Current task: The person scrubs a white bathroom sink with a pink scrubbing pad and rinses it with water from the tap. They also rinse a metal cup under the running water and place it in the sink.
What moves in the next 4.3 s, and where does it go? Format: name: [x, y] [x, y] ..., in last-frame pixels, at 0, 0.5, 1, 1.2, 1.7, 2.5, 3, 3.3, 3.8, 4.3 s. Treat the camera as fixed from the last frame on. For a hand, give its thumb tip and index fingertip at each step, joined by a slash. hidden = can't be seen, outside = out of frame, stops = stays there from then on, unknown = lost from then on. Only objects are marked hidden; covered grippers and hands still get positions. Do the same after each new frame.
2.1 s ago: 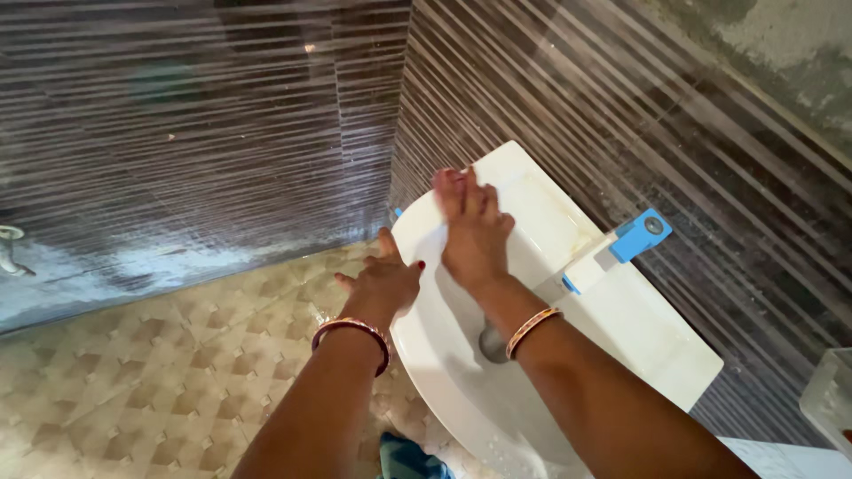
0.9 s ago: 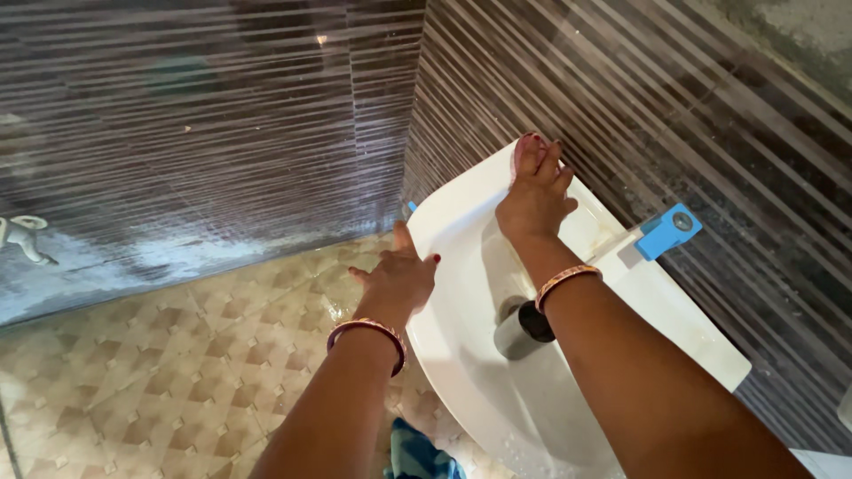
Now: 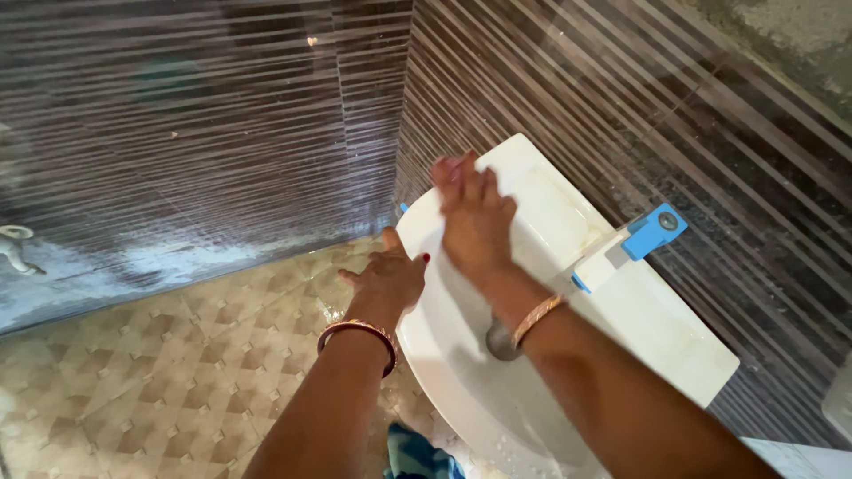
pink scrubbing pad: [450, 174] [514, 159] [432, 198] [441, 232] [564, 349] [656, 322] [677, 309] [664, 308] [642, 329] [632, 361]
metal cup: [502, 341] [502, 341] [502, 341] [502, 341] [528, 357] [628, 414] [721, 412] [757, 404] [567, 396] [512, 390]
left hand: [422, 258]/[384, 234] [423, 257]/[383, 232] [423, 258]/[388, 225] [424, 268]/[390, 223] [499, 370]/[512, 310] [620, 401]/[591, 365] [723, 380]/[708, 335] [696, 398]/[685, 358] [546, 393]/[539, 360] [509, 382]/[483, 367]
right hand: [449, 211]/[446, 164] [492, 193]/[506, 151] [444, 241]/[423, 191] [456, 268]/[428, 219] [589, 393]/[553, 331] [647, 359]/[650, 305] [630, 356]/[644, 308] [645, 352]/[659, 299] [647, 369]/[652, 321] [645, 398]/[644, 348]

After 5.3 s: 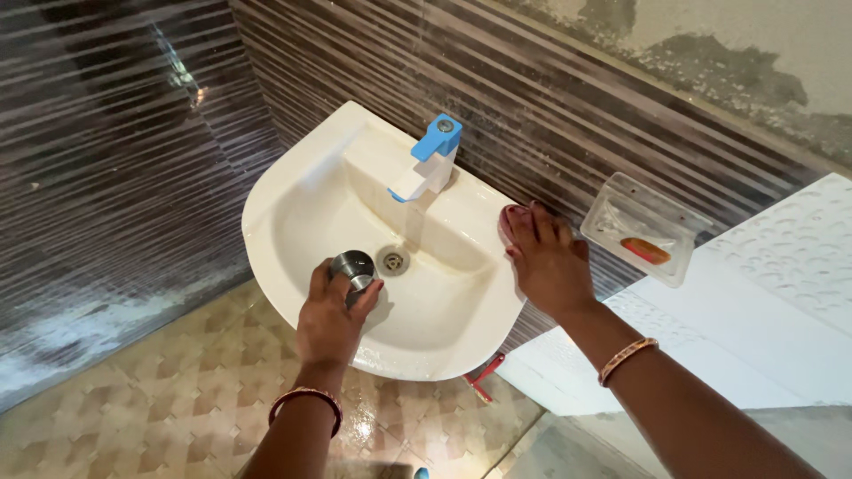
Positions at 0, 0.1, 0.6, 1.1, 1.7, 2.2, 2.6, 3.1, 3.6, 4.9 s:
pink scrubbing pad: [516, 224] [497, 242] [504, 237] [476, 228] [492, 199] [507, 224] [510, 240] [538, 239] [518, 249] [507, 272]
metal cup: [353, 275] [352, 272] [353, 271] [354, 272] [354, 269] [353, 271] [354, 270] [354, 273] [353, 271] [390, 335]
left hand: [378, 284]/[351, 279] [378, 284]/[352, 275] [379, 283]/[351, 276] [381, 282]/[354, 273] [381, 280]/[355, 276] [379, 281]/[353, 280] [378, 281]/[355, 283] [380, 283]/[352, 277] [378, 282]/[351, 278] [418, 361]/[380, 303]
right hand: [508, 250]/[515, 211] [497, 271]/[497, 232] [503, 268]/[504, 223] [480, 254]/[477, 217] [481, 230]/[478, 190] [500, 253]/[505, 212] [508, 273]/[506, 230] [523, 268]/[523, 225] [511, 281]/[506, 238] [505, 313]/[503, 261]

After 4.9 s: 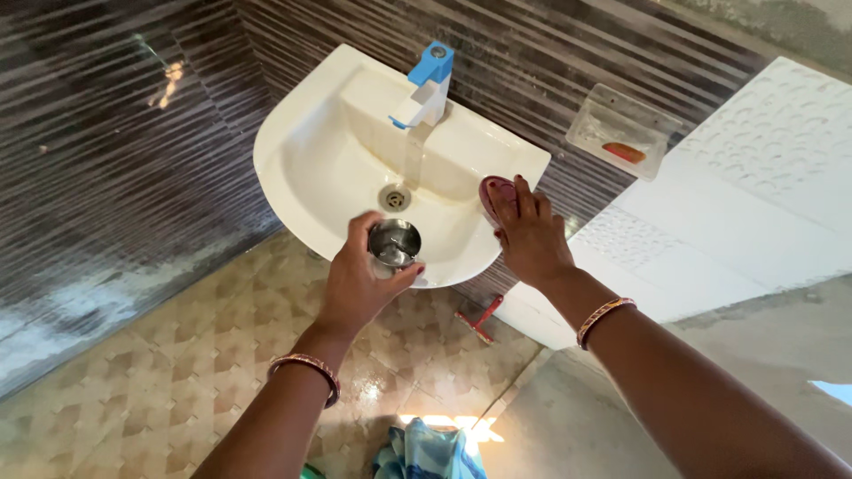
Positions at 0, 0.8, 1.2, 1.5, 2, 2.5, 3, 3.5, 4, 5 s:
pink scrubbing pad: [498, 197] [495, 200] [480, 209] [411, 248] [446, 236] [393, 238] [415, 235] [430, 234] [405, 223] [391, 236]
metal cup: [393, 247] [479, 208] [416, 211] [343, 229] [324, 256] [356, 242] [324, 217] [329, 207] [323, 211] [343, 212]
left hand: [420, 269]/[381, 219] [475, 243]/[473, 189] [444, 236]/[413, 190] [376, 246]/[334, 206] [348, 281]/[314, 228] [348, 268]/[349, 214] [355, 238]/[318, 197] [356, 230]/[318, 187] [351, 230]/[313, 190] [364, 236]/[323, 186]
right hand: [498, 236]/[494, 187] [491, 237]/[493, 186] [475, 241]/[476, 198] [411, 283]/[398, 241] [445, 266]/[437, 227] [382, 279]/[383, 258] [414, 251]/[414, 225] [437, 249]/[433, 229] [405, 241]/[401, 213] [392, 245]/[382, 230]

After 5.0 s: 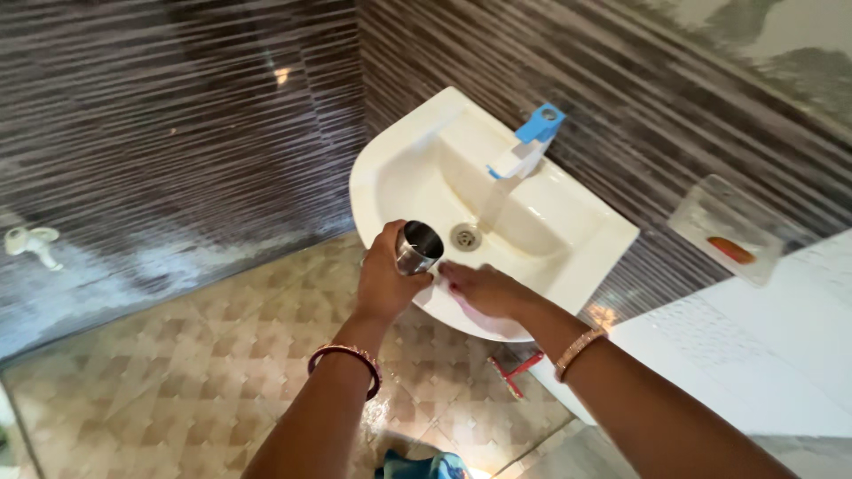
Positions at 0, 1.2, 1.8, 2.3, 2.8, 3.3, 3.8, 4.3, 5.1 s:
pink scrubbing pad: [451, 277] [473, 284] [427, 266] [381, 195] [406, 132] [382, 137] [444, 101] [373, 143] [367, 169]
metal cup: [417, 249] [442, 276] [348, 248] [355, 183] [376, 121] [357, 168] [353, 171] [299, 193] [295, 212]
left hand: [431, 276]/[404, 220] [426, 303]/[438, 251] [351, 286]/[333, 225] [353, 216]/[340, 163] [392, 146]/[358, 103] [383, 180]/[346, 154] [381, 184]/[343, 155] [329, 203]/[293, 180] [324, 224]/[288, 195]
right hand: [451, 286]/[443, 268] [453, 314]/[468, 278] [436, 301]/[415, 264] [376, 225]/[366, 202] [400, 163]/[397, 151] [392, 164]/[372, 129] [434, 124]/[435, 88] [382, 172]/[359, 142] [373, 195]/[353, 154]

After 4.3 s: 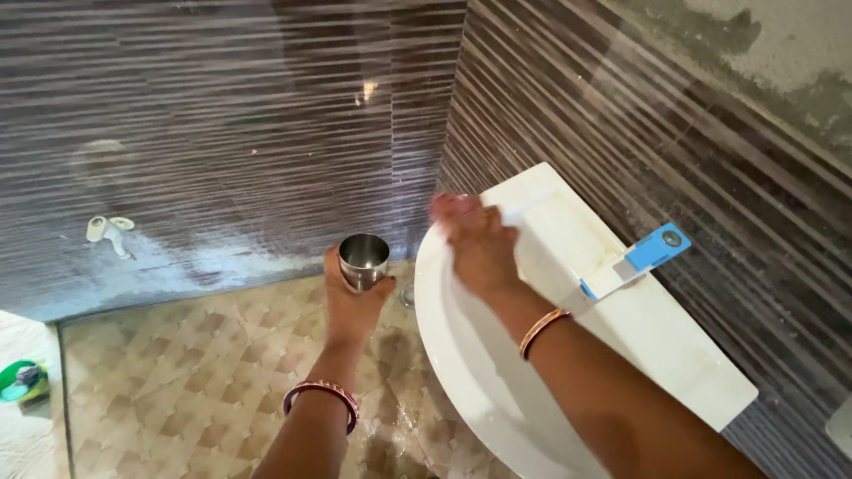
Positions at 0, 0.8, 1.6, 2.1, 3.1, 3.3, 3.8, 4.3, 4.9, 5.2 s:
pink scrubbing pad: [451, 212] [440, 243] [475, 375] [625, 408] [687, 382] [683, 383] [572, 435] [608, 433] [718, 394] [686, 372]
metal cup: [362, 261] [348, 299] [379, 411] [473, 451] [496, 428] [493, 431] [487, 439] outside [563, 417] [532, 379]
left hand: [392, 278]/[360, 245] [382, 309]/[350, 267] [420, 395]/[391, 332] [493, 438]/[468, 362] [500, 413]/[469, 348] [497, 417]/[465, 349] [489, 423]/[459, 356] [529, 471]/[522, 381] [538, 417]/[536, 325] [532, 386]/[503, 328]
right hand: [454, 244]/[437, 207] [441, 273]/[429, 224] [483, 430]/[485, 370] [613, 450]/[628, 413] [663, 405]/[683, 362] [658, 410]/[681, 368] [552, 476]/[563, 423] [594, 474]/[613, 428] [682, 417]/[714, 368] [661, 401]/[684, 357]

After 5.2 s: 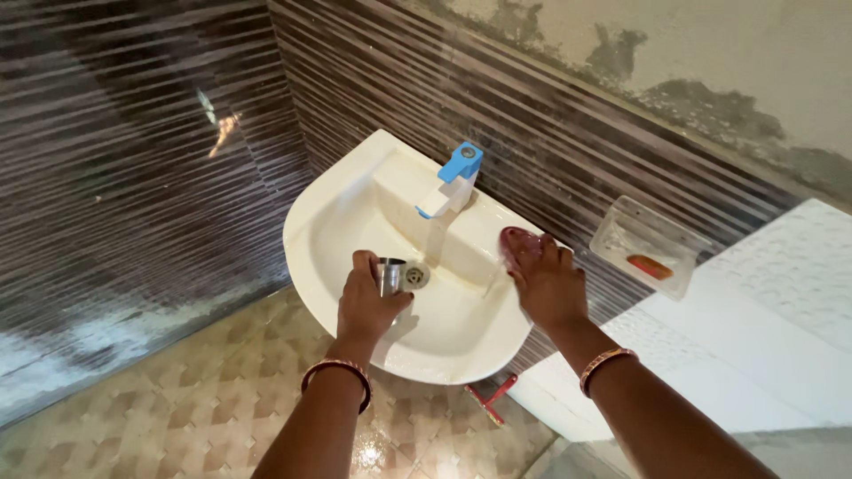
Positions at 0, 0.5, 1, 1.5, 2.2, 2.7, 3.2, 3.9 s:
pink scrubbing pad: [519, 246] [503, 228] [503, 228] [502, 227] [503, 227] [504, 225] [502, 229] [487, 222]
metal cup: [387, 277] [400, 265] [411, 271] stops
left hand: [413, 298]/[378, 263] [415, 284]/[402, 272] [405, 247]/[402, 229] [464, 160]/[455, 141] [451, 180]/[456, 166] [444, 186]/[453, 176] [364, 282]/[360, 270] [370, 292]/[367, 287]
right hand: [511, 275]/[514, 236] [499, 255]/[498, 219] [497, 250]/[497, 214] [497, 248]/[498, 213] [498, 248]/[499, 213] [499, 252]/[499, 214] [497, 251]/[499, 216] [481, 247]/[479, 212]

